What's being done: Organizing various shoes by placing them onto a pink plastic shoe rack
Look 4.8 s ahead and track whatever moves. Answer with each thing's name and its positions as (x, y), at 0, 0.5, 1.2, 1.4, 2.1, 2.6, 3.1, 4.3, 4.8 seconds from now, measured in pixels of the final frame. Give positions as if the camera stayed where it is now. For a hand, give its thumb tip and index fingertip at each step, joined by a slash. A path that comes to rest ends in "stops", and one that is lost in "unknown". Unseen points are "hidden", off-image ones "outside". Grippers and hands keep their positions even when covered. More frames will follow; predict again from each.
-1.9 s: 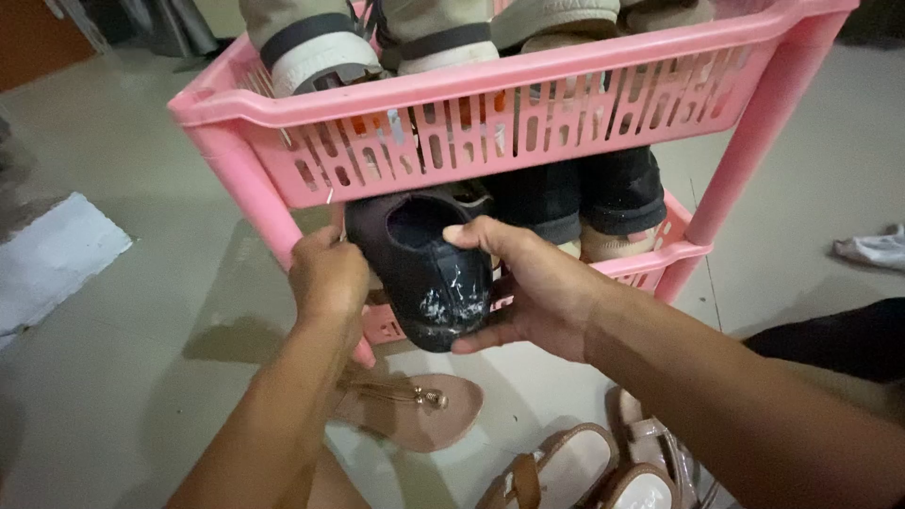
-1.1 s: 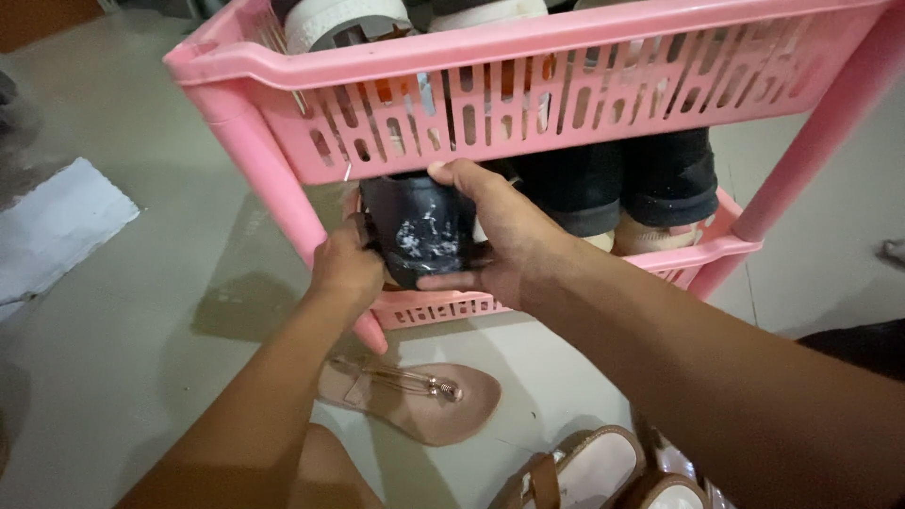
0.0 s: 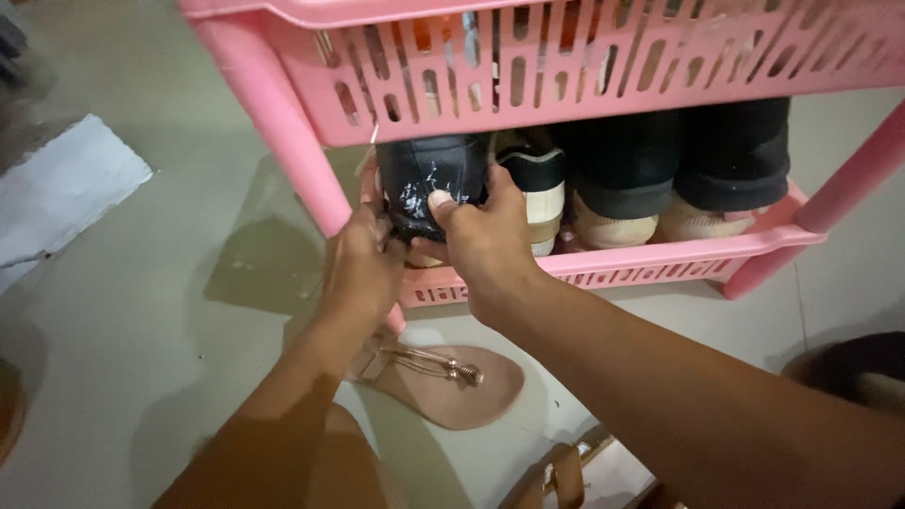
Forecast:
black shoe with white scuffs: (431, 181) (408, 177) (395, 180) (393, 182) (442, 162) stops
tan cross-strap sandal: (577, 475) (577, 475) (577, 475) (577, 475) (577, 475) (577, 475) (577, 475) (504, 256) (507, 246)
left hand: (397, 237)/(392, 214) (409, 241)/(407, 203) (408, 242)/(401, 208) (400, 245)/(397, 209) (421, 277)/(385, 199) (582, 484)/(540, 434) unknown
right hand: (437, 197)/(456, 163) (429, 193)/(457, 179) (414, 167)/(446, 174) (417, 171)/(444, 190) (451, 227)/(464, 234) (513, 284)/(516, 288) (513, 297)/(514, 304) (559, 227)/(553, 242) (593, 223)/(584, 237)

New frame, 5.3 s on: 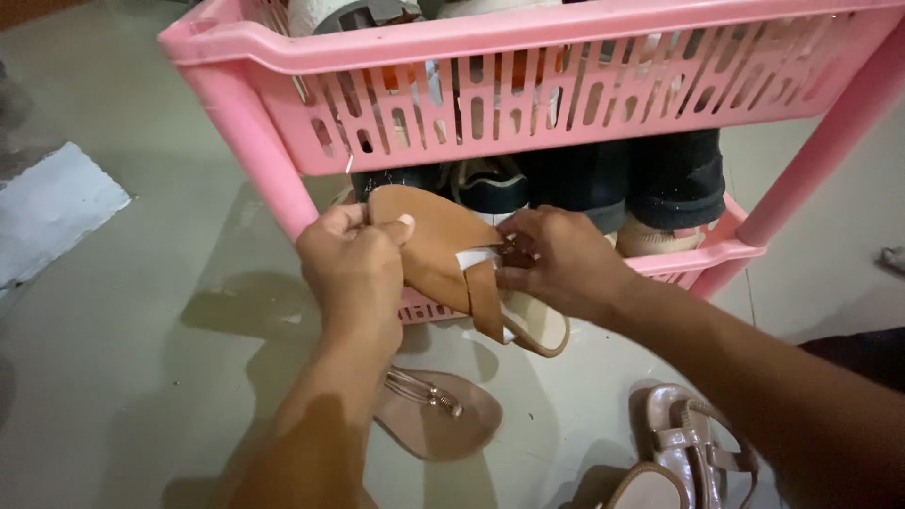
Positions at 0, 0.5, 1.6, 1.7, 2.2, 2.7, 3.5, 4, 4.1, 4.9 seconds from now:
tan cross-strap sandal: (464, 269) (454, 262) (472, 268) (470, 269) (468, 271) (466, 283) (511, 293) (506, 295) (512, 291) (525, 271)
left hand: (398, 218)/(392, 208) (395, 210)/(388, 207) (447, 243)/(435, 232) (446, 244)/(433, 228) (439, 242)/(423, 210) (432, 252)/(415, 214) (456, 235)/(459, 236) (457, 242)/(454, 253) (460, 242)/(454, 251) (463, 209)/(452, 221)
right hand: (501, 280)/(502, 242) (492, 232)/(486, 276) (526, 245)/(523, 252) (525, 250)/(520, 255) (516, 265)/(521, 261) (519, 276)/(525, 265) (535, 261)/(533, 280) (540, 266)/(545, 285) (546, 269)/(551, 287) (570, 289)/(559, 271)

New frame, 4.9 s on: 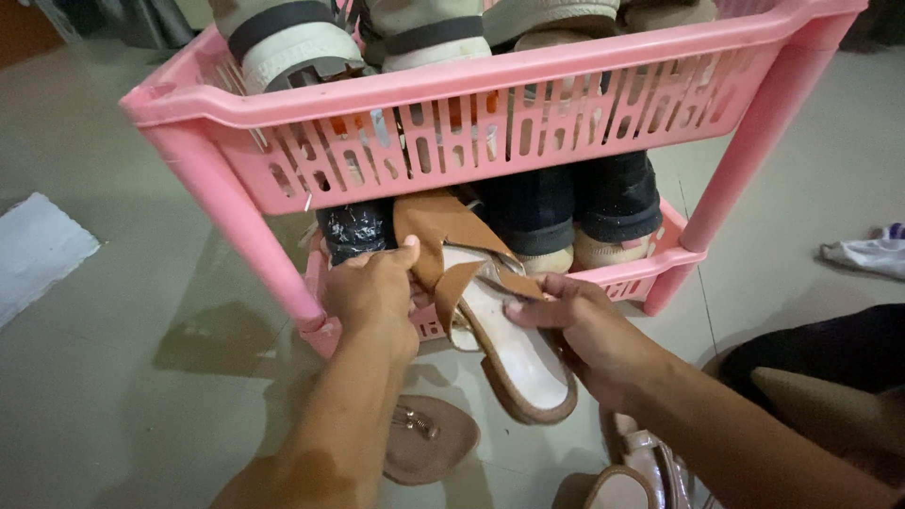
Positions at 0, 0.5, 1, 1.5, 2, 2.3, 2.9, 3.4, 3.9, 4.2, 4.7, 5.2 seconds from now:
tan cross-strap sandal: (478, 294) (477, 259) (466, 246) (463, 240) (451, 222) (454, 218) (452, 202) (451, 200) (443, 203) (438, 204) stops
left hand: (414, 240)/(405, 252) (446, 236)/(446, 255) (444, 244)/(429, 231) (448, 252)/(445, 246) (421, 241)/(416, 234) (375, 243)/(359, 223) (396, 267)/(371, 204) (394, 278)/(373, 204) (375, 260)/(376, 223) (372, 254)/(376, 228) (376, 260)/(374, 228) (380, 262)/(375, 226)
right hand: (513, 309)/(506, 292) (495, 239)/(491, 232) (489, 238)/(481, 251) (487, 249)/(479, 250) (468, 243)/(457, 218) (472, 239)/(466, 220) (467, 207)/(466, 191) (466, 212)/(468, 194) (452, 277)/(481, 174) (464, 276)/(468, 176) (458, 284)/(473, 178) (446, 278)/(443, 180)

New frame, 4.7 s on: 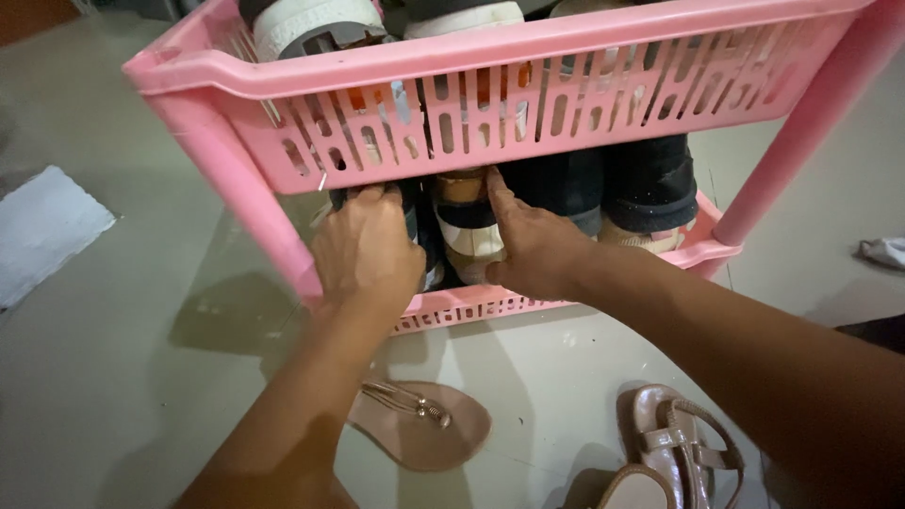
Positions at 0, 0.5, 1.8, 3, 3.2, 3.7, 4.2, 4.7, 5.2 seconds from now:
right hand: (480, 272)/(501, 160) (468, 266)/(468, 161) (465, 268)/(471, 167) (468, 270)/(470, 173) stops

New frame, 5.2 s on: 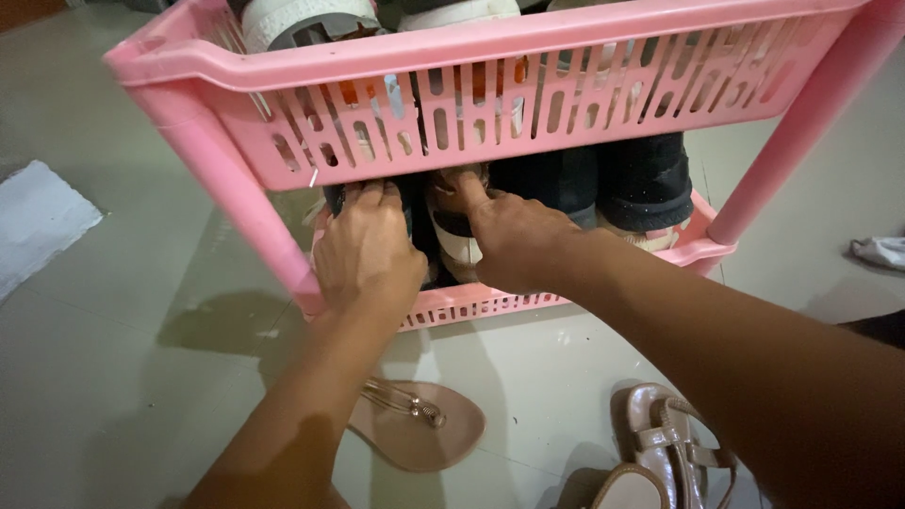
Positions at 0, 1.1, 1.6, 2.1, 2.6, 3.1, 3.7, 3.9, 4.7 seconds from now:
right hand: (462, 270)/(465, 173) (469, 267)/(473, 188) (472, 270)/(474, 179) (478, 267)/(473, 191) (466, 259)/(449, 188) (475, 257)/(445, 182) (466, 261)/(451, 193) (466, 262)/(455, 198) (479, 261)/(448, 194)

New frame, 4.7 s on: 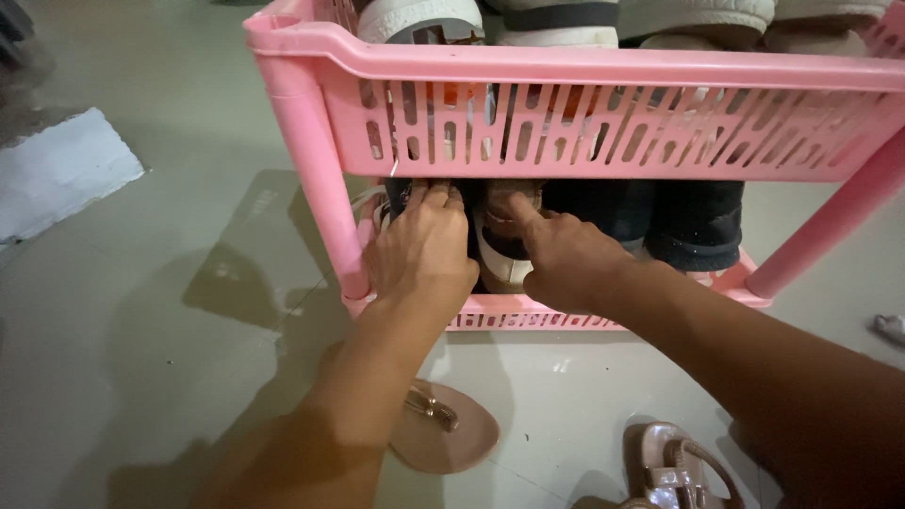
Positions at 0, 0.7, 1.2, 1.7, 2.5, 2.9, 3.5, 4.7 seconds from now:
tan cross-strap sandal: (509, 199) (515, 200) (517, 200) (518, 199) (519, 201) (519, 200) (516, 203) (542, 159)
left hand: (457, 265)/(456, 195) (456, 260)/(458, 202) (462, 265)/(471, 214) (457, 265)/(463, 230) (458, 268)/(456, 229) (461, 271)/(452, 233) (462, 264)/(455, 235) (482, 304)/(490, 289)
right hand: (536, 278)/(514, 207) (544, 293)/(506, 199) (544, 292)/(520, 217) (546, 291)/(514, 207) (544, 295)/(513, 207) (545, 295)/(516, 212) (543, 296)/(518, 217) (500, 300)/(509, 289)

